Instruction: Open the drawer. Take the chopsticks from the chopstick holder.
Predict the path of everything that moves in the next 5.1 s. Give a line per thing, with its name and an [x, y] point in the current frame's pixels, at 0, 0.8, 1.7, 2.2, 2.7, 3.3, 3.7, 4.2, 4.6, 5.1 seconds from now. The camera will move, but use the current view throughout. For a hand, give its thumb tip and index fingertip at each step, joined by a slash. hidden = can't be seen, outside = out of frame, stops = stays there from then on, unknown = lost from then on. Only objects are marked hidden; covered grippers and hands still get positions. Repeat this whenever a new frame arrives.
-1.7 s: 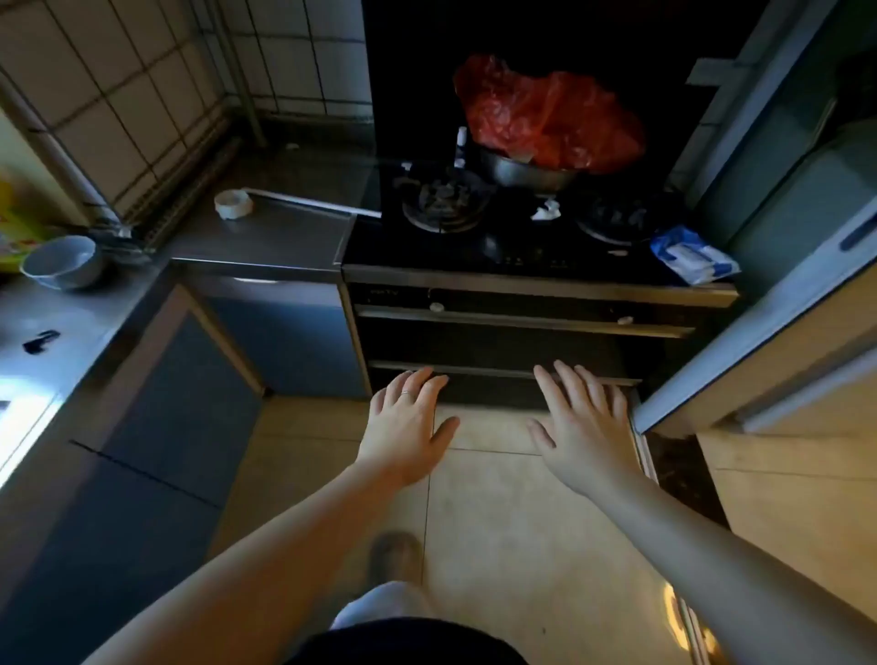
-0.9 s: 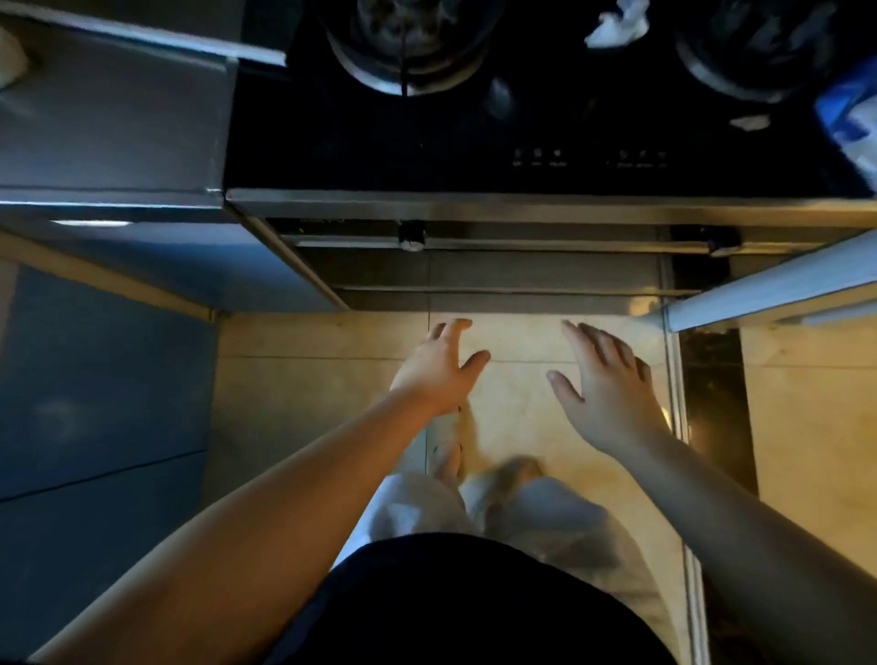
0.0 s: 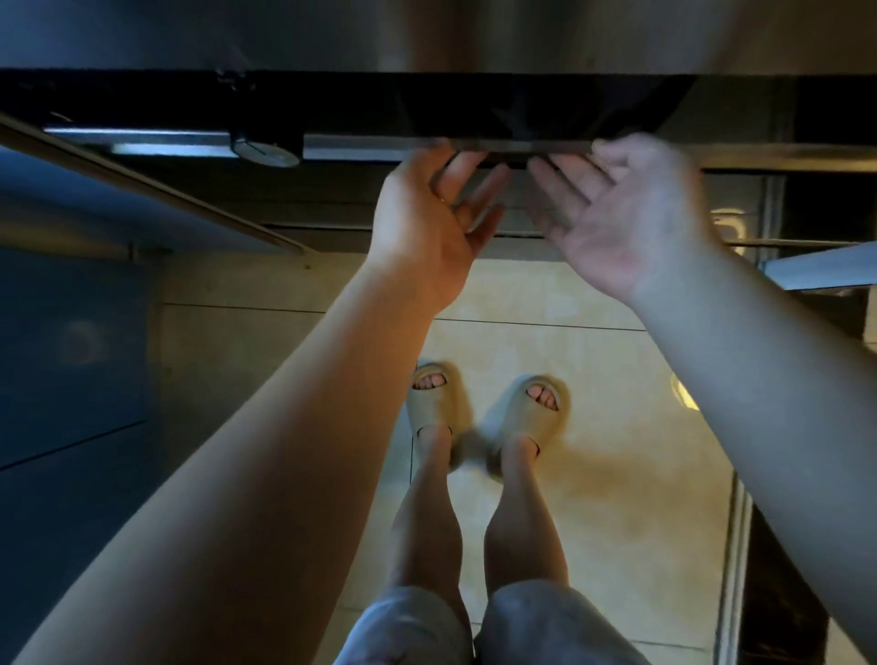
steel drawer with black front: [507, 171] [553, 198] [587, 378] [643, 483] hidden hidden hidden hidden hidden hidden
left hand: [443, 158]/[465, 139] [470, 256]/[486, 248] [448, 508]/[463, 505] [351, 609]/[362, 568] outside outside outside unknown
right hand: [588, 158]/[563, 138] [592, 260]/[569, 239] [588, 515]/[553, 495] [479, 579]/[450, 539] outside unknown

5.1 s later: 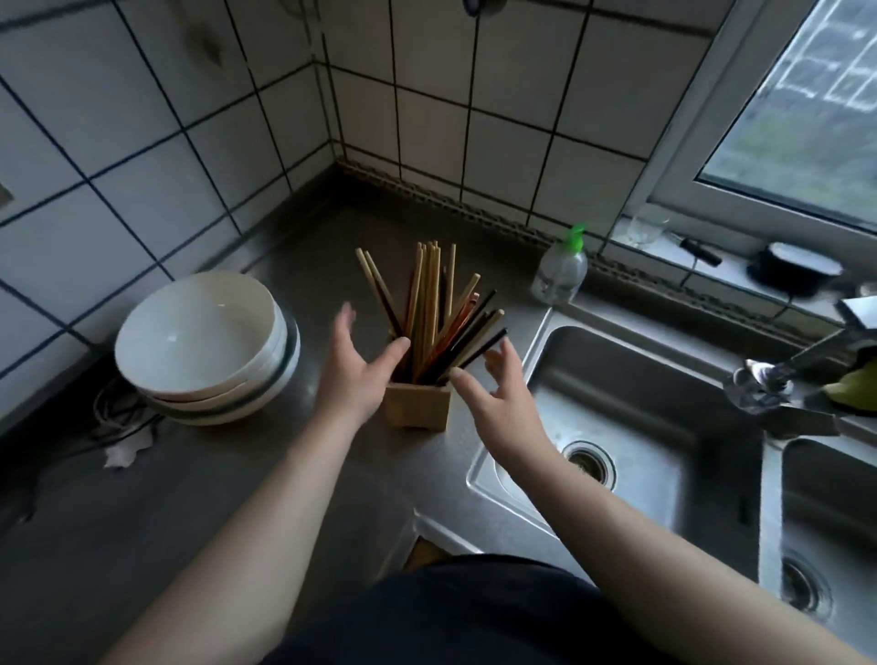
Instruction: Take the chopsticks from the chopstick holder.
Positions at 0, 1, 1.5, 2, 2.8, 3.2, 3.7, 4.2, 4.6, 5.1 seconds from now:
bunch of wooden, red and teal chopsticks: [386, 304] [393, 301] [389, 288] [397, 298] [348, 247] [439, 253] outside hidden hidden hidden
bunch of black, red and wooden chopsticks: [463, 340] [460, 323] [472, 324] [472, 334] [552, 280] [724, 328] outside hidden hidden hidden
left hand: [402, 337]/[348, 301] [414, 292]/[420, 311] [397, 281]/[413, 286] [411, 292]/[426, 298] [352, 218]/[372, 203] [454, 218]/[484, 187] outside unknown
right hand: [448, 369]/[487, 335] [445, 303]/[435, 316] [470, 289]/[456, 291] [465, 304]/[455, 296] [574, 229]/[556, 218] [793, 270]/[763, 244] outside unknown

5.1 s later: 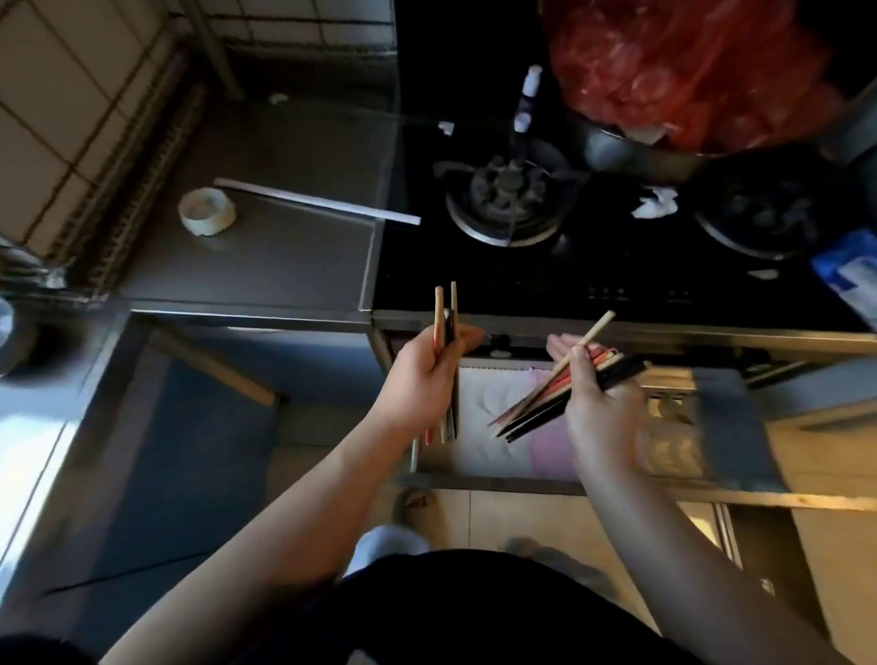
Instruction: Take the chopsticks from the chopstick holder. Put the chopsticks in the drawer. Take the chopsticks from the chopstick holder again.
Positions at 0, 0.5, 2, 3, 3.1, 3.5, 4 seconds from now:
bunch of wooden, red and teal chopsticks: [445, 362] [545, 380] [506, 417] [555, 453] [555, 453] hidden hidden
bunch of black, red and wooden chopsticks: [570, 389] [662, 388] [534, 419] [596, 459] hidden hidden hidden
left hand: [461, 340]/[478, 331] [554, 360]/[563, 353] [503, 427]/[490, 420] [534, 472]/[477, 442] [523, 502]/[456, 473] outside outside
right hand: [576, 351]/[558, 342] [664, 355]/[650, 356] [542, 419]/[544, 415] [572, 445]/[545, 389] [553, 465]/[518, 407] outside/[348, 623] outside

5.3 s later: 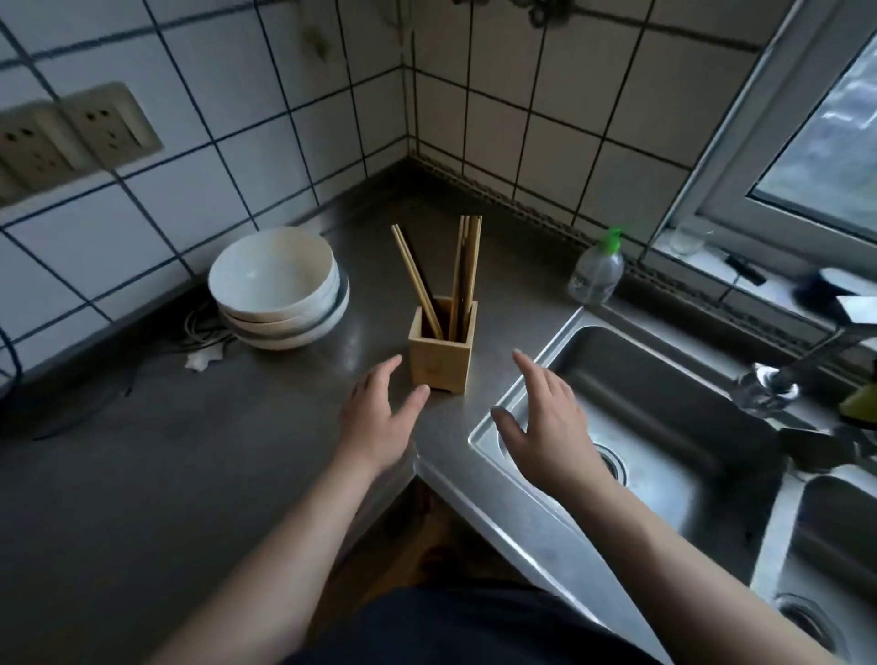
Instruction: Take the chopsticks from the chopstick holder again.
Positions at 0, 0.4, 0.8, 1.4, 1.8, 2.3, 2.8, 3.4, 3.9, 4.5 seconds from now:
bunch of wooden, teal and black chopsticks: [418, 281] [418, 281] [443, 262] [429, 270] [418, 255] [408, 210] [526, 295] outside hidden hidden
bunch of wooden and black chopsticks: [466, 277] [466, 277] [471, 264] [486, 280] [488, 290] [550, 258] [808, 478] hidden hidden hidden
left hand: [422, 385]/[400, 355] [436, 294]/[409, 276] [467, 282]/[466, 272] [443, 274]/[451, 291] [427, 263]/[441, 262] [419, 205]/[435, 198] [545, 298]/[573, 297] outside unknown
right hand: [495, 407]/[515, 349] [471, 315]/[502, 275] [462, 258]/[481, 236] [468, 266]/[471, 277] [482, 251]/[458, 274] [569, 200]/[533, 199] outside/[813, 366] unknown

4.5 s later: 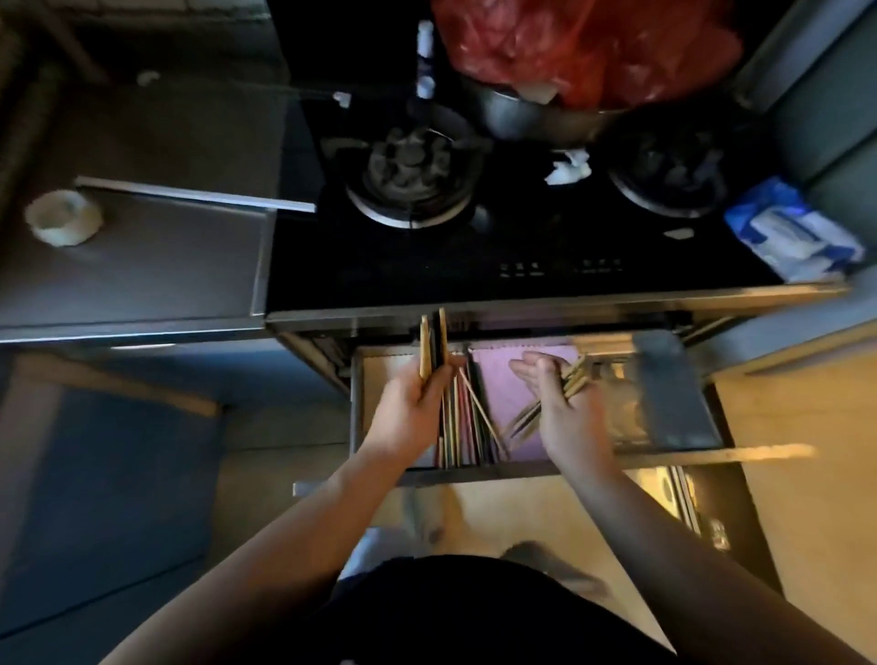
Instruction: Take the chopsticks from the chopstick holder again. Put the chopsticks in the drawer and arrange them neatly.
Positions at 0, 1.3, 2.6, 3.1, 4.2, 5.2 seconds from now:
bunch of wooden, teal and black chopsticks: [434, 370] [447, 402] [445, 403] [434, 401] [442, 403] [449, 402]
bunch of wooden and black chopsticks: [551, 398] [491, 400] [496, 399] [491, 399] [489, 398] [504, 398]
left hand: [443, 368]/[459, 365] [446, 410]/[432, 400] [437, 415]/[436, 415] [429, 415]/[426, 414] [445, 411]/[443, 415] [447, 403]/[447, 409]
right hand: [542, 356]/[512, 361] [498, 404]/[494, 392] [496, 410]/[496, 403] [476, 412]/[483, 412] [480, 408]/[481, 413] [499, 404]/[502, 404]

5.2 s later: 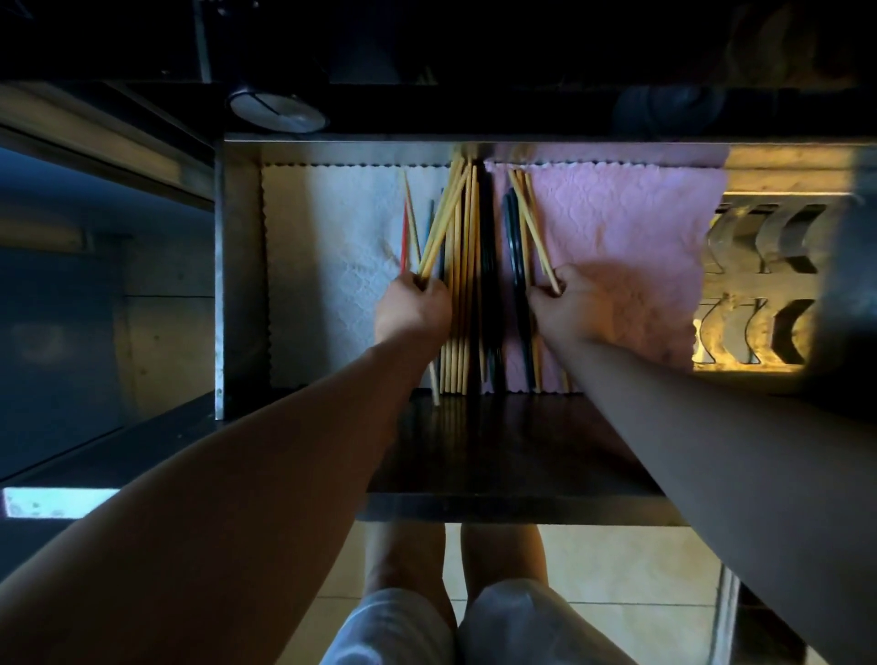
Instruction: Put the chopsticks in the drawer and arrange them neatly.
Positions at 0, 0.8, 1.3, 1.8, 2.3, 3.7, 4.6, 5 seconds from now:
bunch of wooden, teal and black chopsticks: [432, 274] [438, 270] [442, 273] [431, 276] [441, 277] [428, 275] [421, 279] [464, 277]
bunch of wooden and black chopsticks: [545, 274] [553, 270] [552, 269] [541, 263] [534, 266] [488, 274] [526, 273] [537, 271]
left hand: [427, 278]/[427, 287] [461, 294]/[448, 290] [454, 291]/[447, 290] [441, 279]/[441, 281] [465, 280]/[455, 292] [454, 293]/[443, 295] [434, 289]/[438, 293] [491, 290]/[477, 297]
right hand: [533, 286]/[540, 285] [537, 273]/[545, 288] [531, 258]/[545, 296] [511, 255]/[513, 277] [506, 265]/[501, 289] [462, 283]/[485, 283] [494, 260]/[496, 290] [506, 255]/[509, 281]

